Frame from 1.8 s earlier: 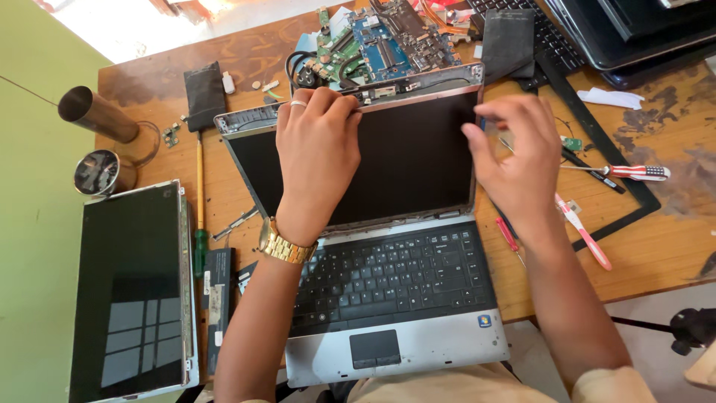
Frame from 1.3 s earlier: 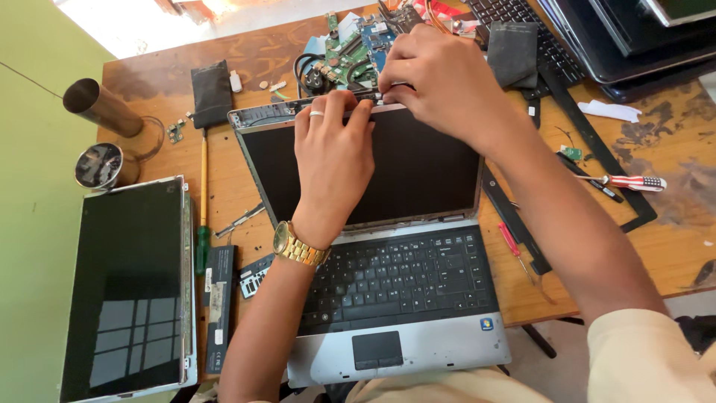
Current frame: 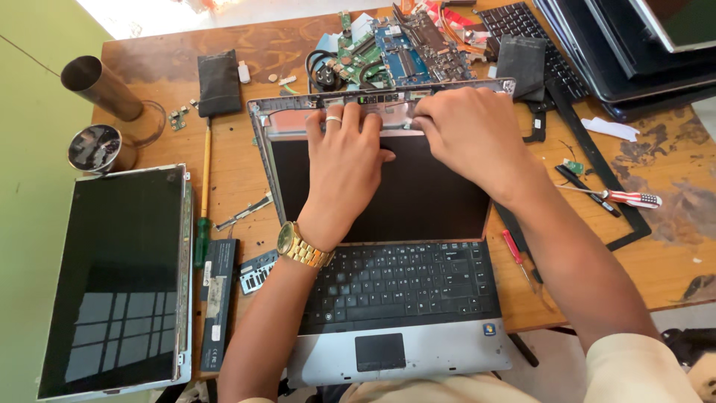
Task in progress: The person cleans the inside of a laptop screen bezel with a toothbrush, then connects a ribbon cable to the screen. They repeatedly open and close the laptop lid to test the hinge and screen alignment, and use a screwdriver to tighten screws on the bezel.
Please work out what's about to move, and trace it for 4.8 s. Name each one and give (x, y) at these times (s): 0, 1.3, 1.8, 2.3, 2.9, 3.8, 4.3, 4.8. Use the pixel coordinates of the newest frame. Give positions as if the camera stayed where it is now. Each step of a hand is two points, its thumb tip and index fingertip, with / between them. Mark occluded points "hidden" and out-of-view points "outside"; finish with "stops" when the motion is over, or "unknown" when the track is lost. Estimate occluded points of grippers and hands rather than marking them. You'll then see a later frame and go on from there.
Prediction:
matte black LCD panel with silver rim: (387, 190) (391, 194) (395, 193) (402, 190) (404, 190) (403, 193) stops
left hand: (391, 153)/(373, 130) (390, 117)/(386, 121) (391, 118)/(386, 122) (389, 123)/(385, 119) (392, 116)/(385, 118) (396, 113)/(390, 111) (395, 117)/(389, 117) (394, 113)/(393, 108)
right hand: (415, 120)/(419, 118) (414, 99)/(420, 89) (404, 115)/(417, 89) (410, 111)/(419, 91) (408, 110)/(411, 106) (404, 109)/(409, 99) (407, 116)/(407, 109) (407, 111)/(426, 88)

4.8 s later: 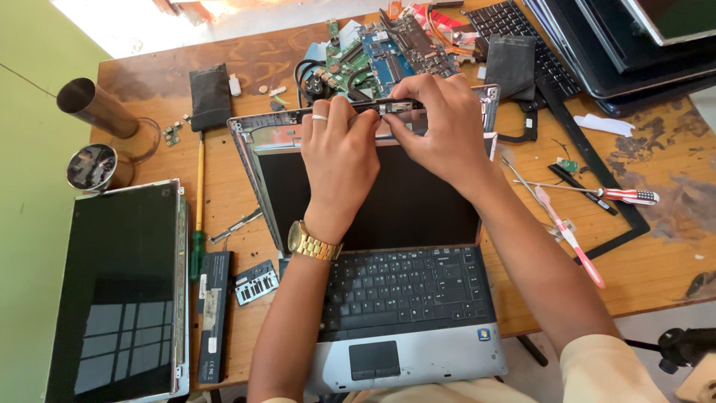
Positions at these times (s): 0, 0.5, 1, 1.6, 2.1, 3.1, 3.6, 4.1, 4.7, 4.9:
matte black LCD panel with silver rim: (383, 198) (379, 196) (381, 193) (377, 193) (375, 194) (378, 190) (382, 192) (387, 192) (381, 176) (380, 172)
left hand: (375, 119)/(372, 114) (375, 116)/(369, 107) (379, 115)/(373, 108) (380, 112)/(380, 97) (379, 112)/(379, 100) (258, 207)/(260, 198) (276, 210)/(270, 202) (274, 208)/(269, 198) (266, 195)/(264, 182) (264, 194)/(261, 178)
right hand: (388, 116)/(404, 93) (389, 116)/(403, 91) (389, 115)/(401, 89) (389, 113)/(396, 91) (390, 114)/(396, 82) (489, 187)/(497, 178) (485, 195)/(490, 183) (490, 194)/(494, 181) (491, 175)/(495, 165) (490, 171)/(496, 160)

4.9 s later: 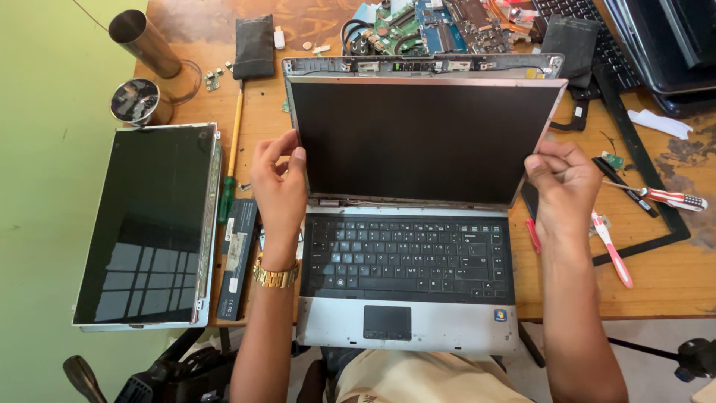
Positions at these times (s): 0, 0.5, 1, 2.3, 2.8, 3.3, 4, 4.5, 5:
left hand: (299, 148)/(298, 131) (301, 153)/(300, 133) (313, 160)/(297, 139) (310, 160)/(300, 138) (311, 156)/(305, 144) (310, 154)/(293, 144) (313, 155)/(303, 136) (311, 160)/(301, 138) (308, 159)/(291, 141)
right hand: (530, 156)/(538, 146) (525, 159)/(539, 146) (522, 155)/(539, 148) (522, 156)/(528, 141) (527, 157)/(540, 139) (345, 120)/(348, 112) (305, 85)/(301, 81) (296, 89)/(300, 85) (291, 88)/(295, 82)

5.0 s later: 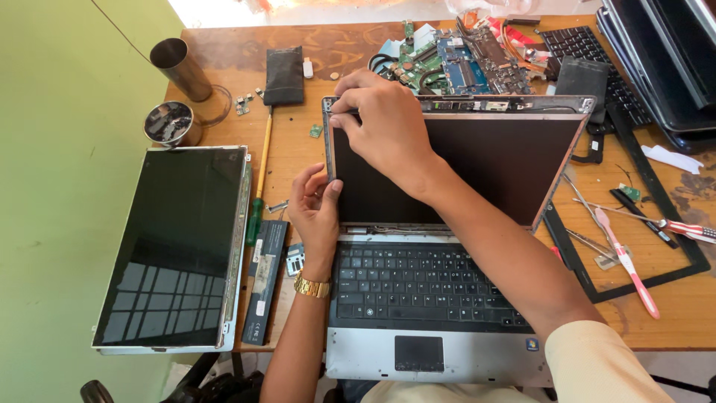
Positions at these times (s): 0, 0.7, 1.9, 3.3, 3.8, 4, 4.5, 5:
small red-handled screwdriver: hidden hidden hidden (563, 289) (566, 300) (516, 311) (486, 306) (500, 319)
left hand: (338, 182)/(322, 164) (338, 183)/(320, 162) (292, 252)/(289, 249) (303, 261)/(300, 262) (395, 298)/(399, 297) (419, 293)/(425, 295) (432, 294)/(439, 300) (437, 296)/(441, 297)
right hand: (333, 116)/(337, 111) (347, 128)/(346, 126) (506, 251)/(495, 241) (570, 301)/(582, 302) (573, 298)/(566, 286) (506, 316)/(510, 294) (488, 317)/(487, 295) (493, 324)/(489, 308)

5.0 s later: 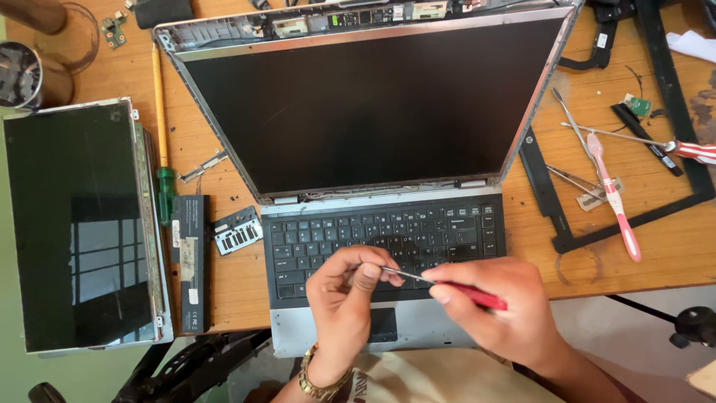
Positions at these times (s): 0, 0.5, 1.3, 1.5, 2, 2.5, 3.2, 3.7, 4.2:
small red-handled screwdriver: (447, 287) (450, 264) (617, 152) (651, 104) (635, 85) (629, 60) (613, 46) (614, 43) (641, 26)
left hand: (376, 263)/(383, 260) (376, 265)/(386, 258) (424, 166)/(434, 144) (505, 47)/outside (523, 37)/outside (545, 22)/outside (537, 21)/outside stops
right hand: (439, 292)/(435, 275) (453, 269)/(451, 256) (647, 157)/(621, 166) (680, 112)/(655, 124) (666, 87)/(644, 96) (649, 50)/(634, 64) (625, 35)/(609, 50) (628, 32)/(612, 49) (647, 13)/(657, 17)

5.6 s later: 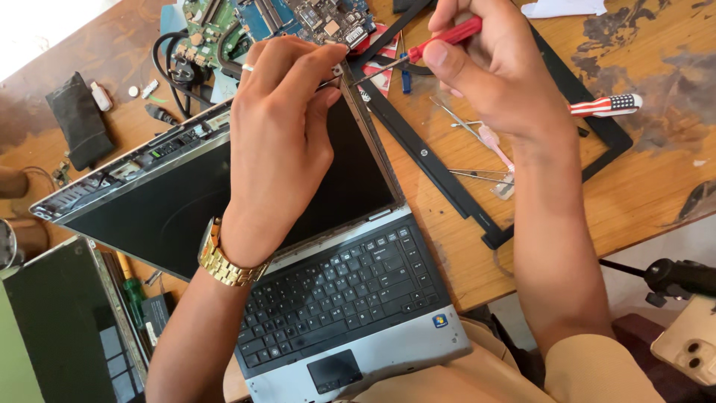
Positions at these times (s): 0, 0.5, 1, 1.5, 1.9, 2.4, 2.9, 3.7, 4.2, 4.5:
silver laptop with black keyboard: (324, 278) (325, 278) (326, 279) (323, 278) (321, 277) (315, 286) (311, 299) (293, 334) (273, 351) (269, 343)
small red-handled screwdriver: (417, 53) (419, 59) (418, 60) (416, 62) (417, 65) (421, 66) (416, 61) (458, 67) (432, 176) (420, 176)
left hand: (323, 92)/(335, 60) (323, 91)/(337, 64) (323, 94)/(333, 67) (323, 90)/(333, 62) (323, 91)/(334, 64) (321, 91)/(335, 57) (315, 97)/(331, 61) (313, 171)/(295, 155) (201, 329)/(177, 322) (196, 344)/(182, 341)
right hand: (438, 50)/(443, 36) (434, 40)/(432, 53) (444, 39)/(442, 60) (434, 52)/(436, 64) (420, 38)/(430, 63) (423, 44)/(430, 71) (419, 62)/(425, 63) (463, 56)/(472, 44) (403, 194)/(413, 176) (395, 187)/(416, 182)

